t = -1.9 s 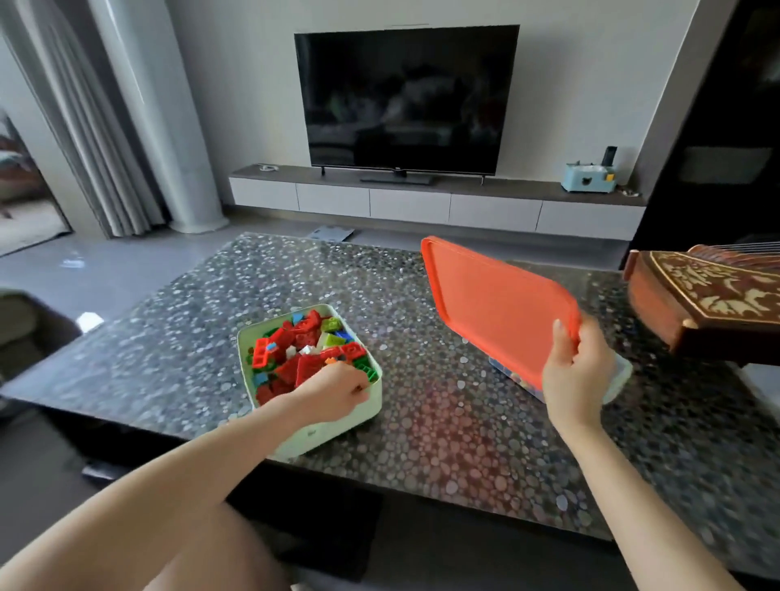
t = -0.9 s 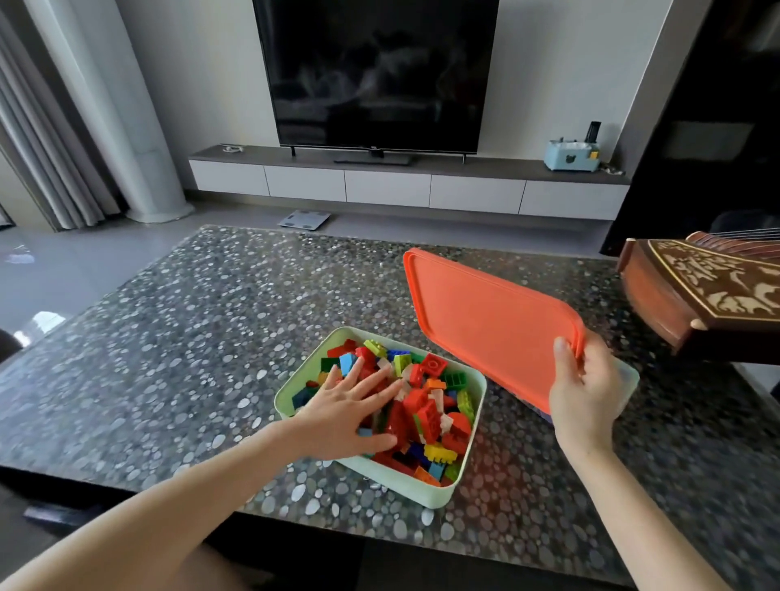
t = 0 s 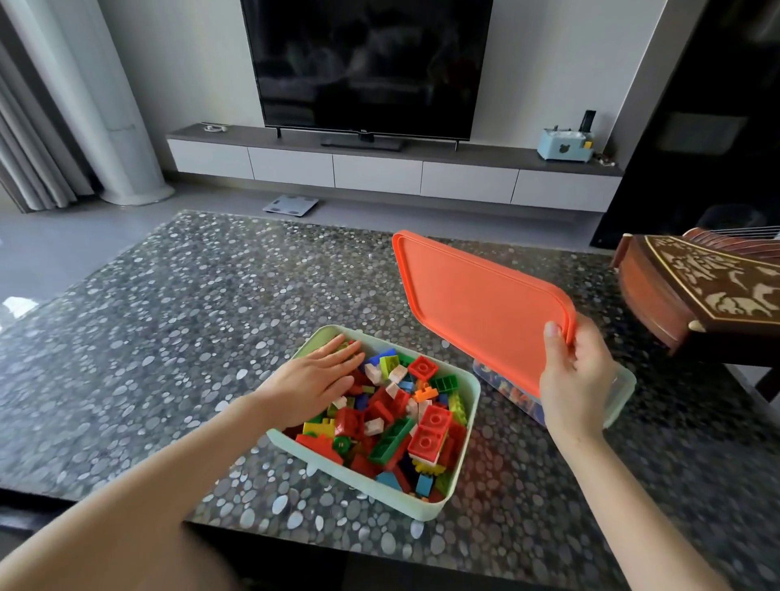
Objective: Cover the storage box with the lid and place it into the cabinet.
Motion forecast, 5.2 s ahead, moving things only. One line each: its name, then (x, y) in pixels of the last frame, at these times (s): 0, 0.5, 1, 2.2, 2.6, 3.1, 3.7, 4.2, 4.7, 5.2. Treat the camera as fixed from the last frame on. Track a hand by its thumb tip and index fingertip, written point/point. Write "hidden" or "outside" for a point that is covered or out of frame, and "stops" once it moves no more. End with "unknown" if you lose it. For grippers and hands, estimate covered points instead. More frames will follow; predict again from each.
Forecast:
light green storage box of toy bricks: (375, 422) (375, 422) (375, 422) (375, 422) (375, 422) (368, 435) (318, 494) (159, 476) outside outside
orange plastic lid: (483, 308) (491, 316) (471, 315) (372, 415) (374, 405) (375, 407) (330, 422) (174, 377) outside outside
left hand: (354, 376)/(366, 346) (460, 420)/(460, 364) (404, 394)/(399, 347) (283, 367)/(280, 383) (294, 355)/(297, 364) (301, 351)/(299, 388) (241, 409)/(246, 395) (35, 404)/(51, 395) outside outside
right hand: (553, 320)/(543, 329) (559, 328)/(548, 336) (540, 329)/(532, 343) (454, 413)/(476, 386) (473, 368)/(471, 370) (452, 386)/(447, 406) (428, 402)/(412, 402) (278, 345)/(297, 374) (48, 488)/(43, 522) outside

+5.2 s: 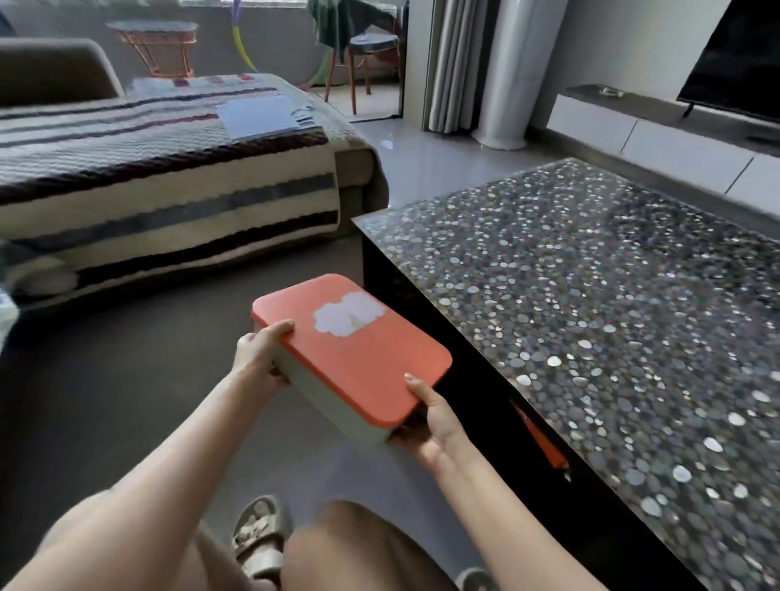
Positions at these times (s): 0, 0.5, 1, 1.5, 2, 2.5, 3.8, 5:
light green storage box of toy bricks: (344, 372) (420, 384) (423, 368) (420, 358) (422, 349) (406, 349) (457, 354) (457, 354)
orange plastic lid: (352, 342) (429, 361) (434, 350) (435, 344) (436, 336) (422, 330) (444, 339) (444, 339)
left hand: (297, 322)/(286, 332) (397, 371)/(399, 365) (398, 360)/(411, 349) (358, 318)/(367, 319) (360, 318)/(362, 320) (363, 313)/(361, 311) (615, 313)/(625, 316) outside
right hand: (400, 378)/(393, 389) (459, 387)/(456, 398) (455, 404)/(441, 390) (417, 404)/(407, 381) (423, 383)/(440, 344) (424, 379)/(418, 346) outside outside

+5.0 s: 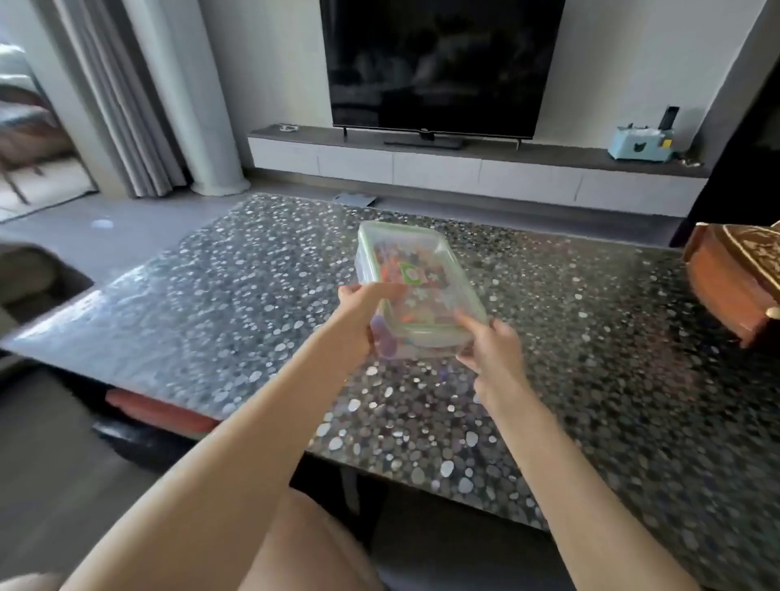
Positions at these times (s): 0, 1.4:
clear container with flower-print lid: (417, 290) (97, 415)
left hand: (407, 296)/(381, 298) (130, 402)/(144, 405)
right hand: (451, 312)/(463, 313) (164, 432)/(154, 441)

